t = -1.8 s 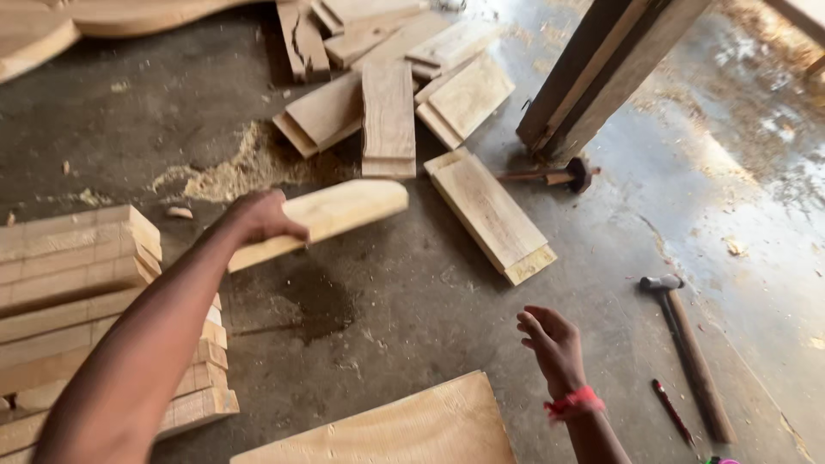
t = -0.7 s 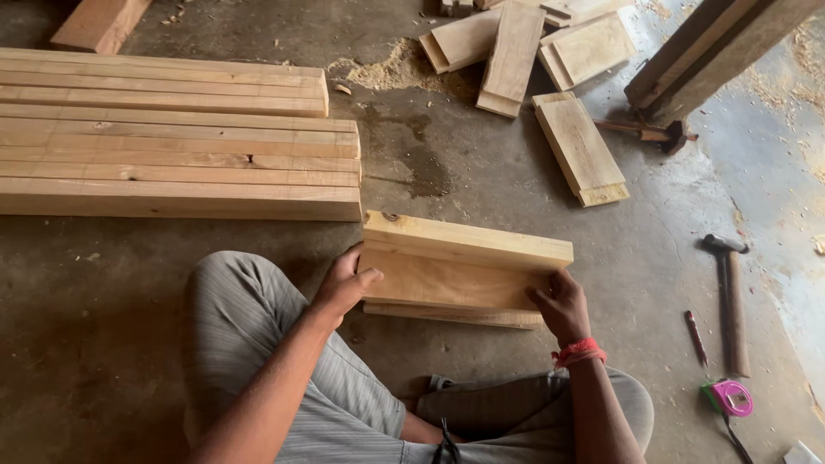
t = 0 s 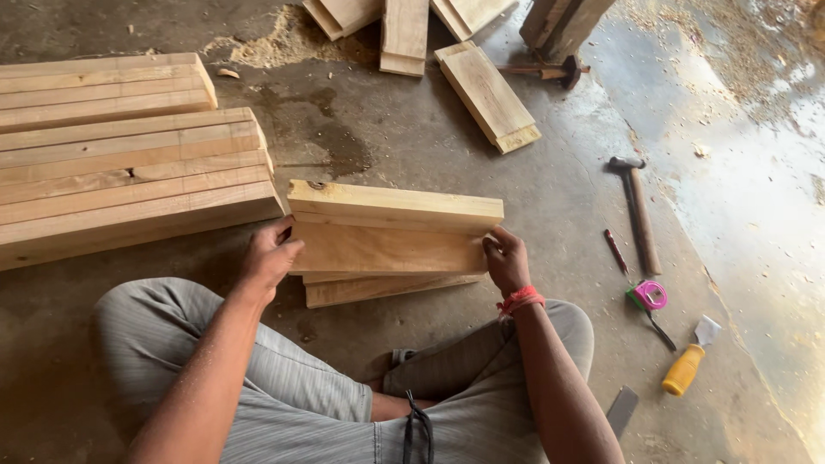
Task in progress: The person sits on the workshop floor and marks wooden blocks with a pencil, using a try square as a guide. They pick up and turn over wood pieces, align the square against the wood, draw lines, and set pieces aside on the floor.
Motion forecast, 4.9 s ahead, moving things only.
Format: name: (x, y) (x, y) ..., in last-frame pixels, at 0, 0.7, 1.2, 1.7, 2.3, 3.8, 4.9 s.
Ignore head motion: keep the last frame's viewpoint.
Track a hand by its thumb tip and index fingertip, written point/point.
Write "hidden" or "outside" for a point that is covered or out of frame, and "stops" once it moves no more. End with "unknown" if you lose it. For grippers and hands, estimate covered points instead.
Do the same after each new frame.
pale wooden block with a knot: (396, 209) (396, 205) (398, 205) (397, 206) (402, 233) (407, 166) (441, 122)
wide tan wooden plank: (389, 249) (391, 246) (392, 248) (391, 249) (399, 260) (398, 201) (390, 174)
left hand: (310, 236)/(313, 204) (309, 245)/(307, 206) (308, 240)/(300, 206) (304, 242)/(300, 211) (305, 268)/(302, 241) (314, 193)/(304, 172) (356, 163)/(327, 135)
right hand: (482, 234)/(474, 222) (480, 235)/(475, 211) (482, 237)/(477, 212) (480, 235)/(476, 214) (473, 259)/(481, 237) (482, 197)/(489, 175) (496, 115)/(497, 111)

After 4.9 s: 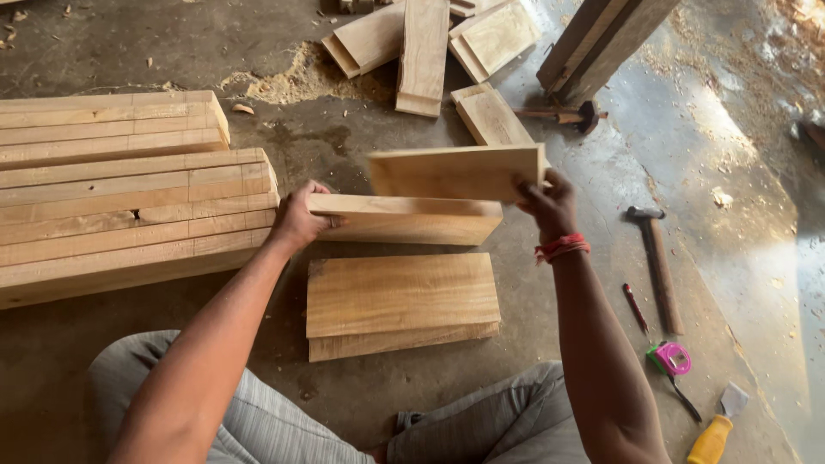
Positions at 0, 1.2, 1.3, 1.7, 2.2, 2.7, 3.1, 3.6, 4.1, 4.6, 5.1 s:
pale wooden block with a knot: (458, 171) (479, 239) (482, 228) (445, 211) (415, 270) (410, 257) (407, 258) (409, 262) stops
wide tan wooden plank: (402, 219) (404, 288) (406, 284) (406, 274) (404, 293) (403, 283) stops
left hand: (369, 214)/(341, 182) (285, 235)/(318, 271) (280, 234)/(319, 270) (280, 228)/(295, 237) (288, 253)/(286, 225) (303, 255)/(302, 229) (296, 254)/(293, 237) (290, 249)/(290, 242) (290, 254)/(291, 250) (289, 256)/(292, 235) (288, 256)/(290, 239)
right hand: (516, 169)/(516, 162) (545, 262)/(535, 272) (553, 258)/(540, 265) (554, 260)/(540, 235) (516, 286)/(514, 268) (508, 285)/(509, 268) (514, 290)/(517, 267) (510, 289)/(512, 270) (515, 282)/(513, 265) stops

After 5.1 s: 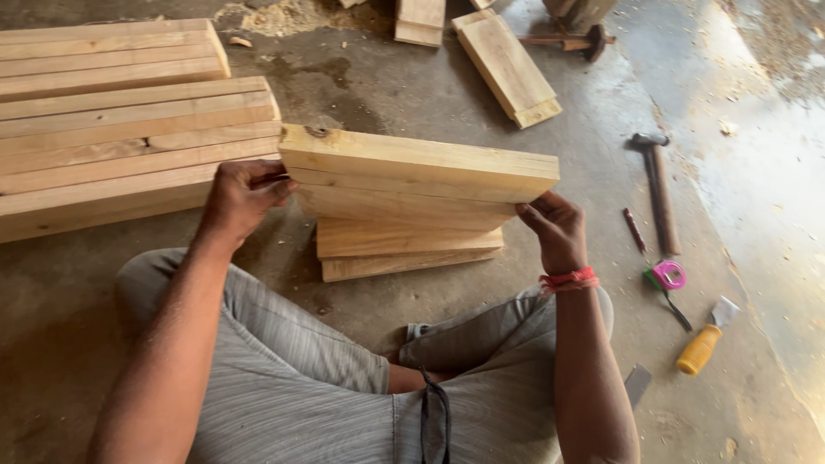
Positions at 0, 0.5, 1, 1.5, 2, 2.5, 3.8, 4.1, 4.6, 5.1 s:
wide tan wooden plank: (406, 205) (407, 205) (409, 206) (409, 206) (401, 207) (385, 210) (400, 203) (411, 207) stops
red pencil: (635, 232) (635, 232) (635, 232) (635, 232) (635, 232) (629, 223) (356, 213) (354, 208) stops
left hand: (295, 183)/(296, 168) (298, 187)/(298, 166) (298, 185)/(299, 165) (304, 205)/(290, 164) (305, 216)/(287, 171) (283, 227)/(274, 185) (305, 164)/(308, 136) (325, 201)/(321, 156) (326, 201)/(320, 175) (325, 198)/(318, 173)
right hand: (520, 205)/(519, 190) (520, 205)/(517, 188) (522, 204)/(518, 188) (518, 215)/(525, 189) (508, 226)/(524, 193) (608, 214)/(628, 214) (349, 206)/(343, 195) (344, 202)/(341, 191) stops

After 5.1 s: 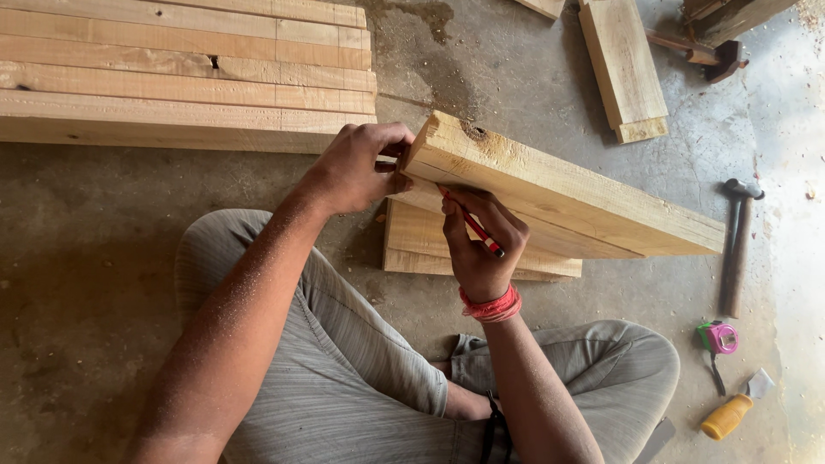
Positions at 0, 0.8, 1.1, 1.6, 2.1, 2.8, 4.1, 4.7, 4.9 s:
pale wooden block with a knot: (561, 188) (561, 188) (561, 188) (561, 188) (552, 190) (532, 188) (546, 190) (557, 193) (554, 192)
red pencil: (472, 222) (472, 222) (472, 223) (626, 305) (675, 301) (691, 298) (685, 294) (688, 293) (674, 295)
left hand: (418, 186)/(418, 155) (415, 186)/(416, 154) (417, 185)/(418, 153) (415, 206)/(414, 133) (649, 224)/(638, 179) (641, 198)/(602, 193) (647, 196)/(605, 193) (651, 196)/(607, 192) (645, 194)/(599, 194)
right hand: (450, 203)/(451, 191) (450, 201)/(452, 192) (451, 202)/(450, 190) (603, 277)/(598, 271) (622, 275)/(624, 268) (618, 263)/(625, 258) (616, 262)/(620, 253) (620, 261)/(623, 251) (614, 272)/(612, 266)

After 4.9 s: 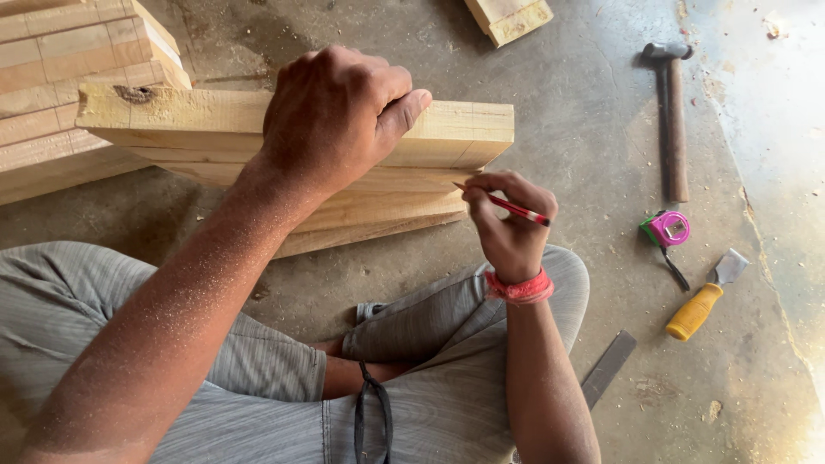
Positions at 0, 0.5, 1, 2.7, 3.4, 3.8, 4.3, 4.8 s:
pale wooden block with a knot: (297, 128) (303, 122) (285, 293) (597, 74) stops
wide tan wooden plank: (316, 184) (316, 184) (316, 184) (310, 177) (300, 194) stops
red pencil: (503, 204) (566, 212) (505, 367) hidden hidden (456, 217) (450, 211) (449, 210)
dark metal try square: (601, 379) (601, 379) (601, 379) hidden (457, 172) (412, 129) (410, 123) (411, 122)
left hand: (431, 95)/(389, 112) (357, 165)/(349, 84) (314, 340)/(340, 275) (369, 198)/(344, 153) (386, 249)/(389, 147) (374, 247)/(412, 163) (366, 238)/(412, 167) (368, 235)/(412, 165)
right hand: (477, 195)/(471, 189) (546, 197)/(529, 180) (448, 376)/(460, 330) unknown

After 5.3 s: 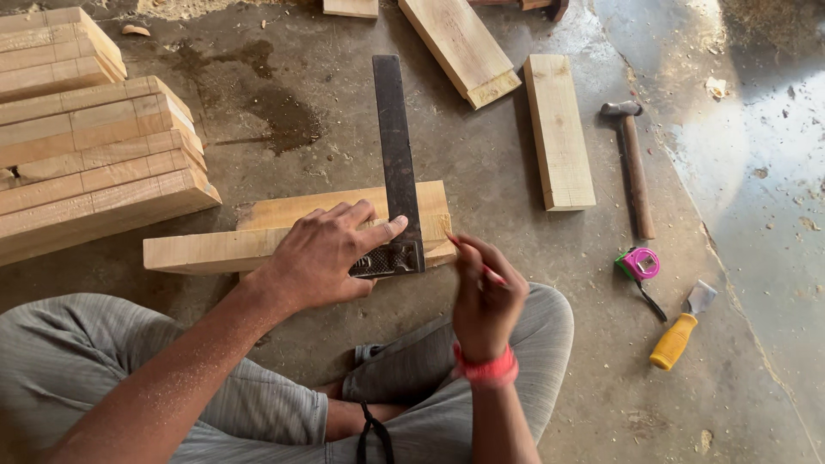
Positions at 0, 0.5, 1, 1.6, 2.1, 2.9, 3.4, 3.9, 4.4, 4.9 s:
wide tan wooden plank: (299, 247) (299, 245) (300, 243) (312, 259) (307, 235) (296, 239) (303, 236) (300, 239) stops
red pencil: (476, 262) (482, 269) (492, 276) (364, 229) (315, 218) (309, 224) (314, 222) stops
dark metal try square: (398, 178) (399, 175) (401, 172) (251, 197) (221, 197) (224, 176) stops
left hand: (367, 285)/(405, 216) (367, 281)/(404, 215) (374, 264)/(398, 218) (257, 307)/(257, 305) (270, 250)/(279, 247) (277, 251)/(294, 269) (322, 266)/(307, 181) (313, 244)/(284, 187) stops
right hand: (471, 249)/(458, 236) (449, 253)/(441, 244) (463, 268)/(452, 259) (347, 266)/(354, 222) (307, 289)/(299, 215) (307, 282)/(296, 233) (314, 277)/(297, 232) (327, 279)/(311, 237) stops

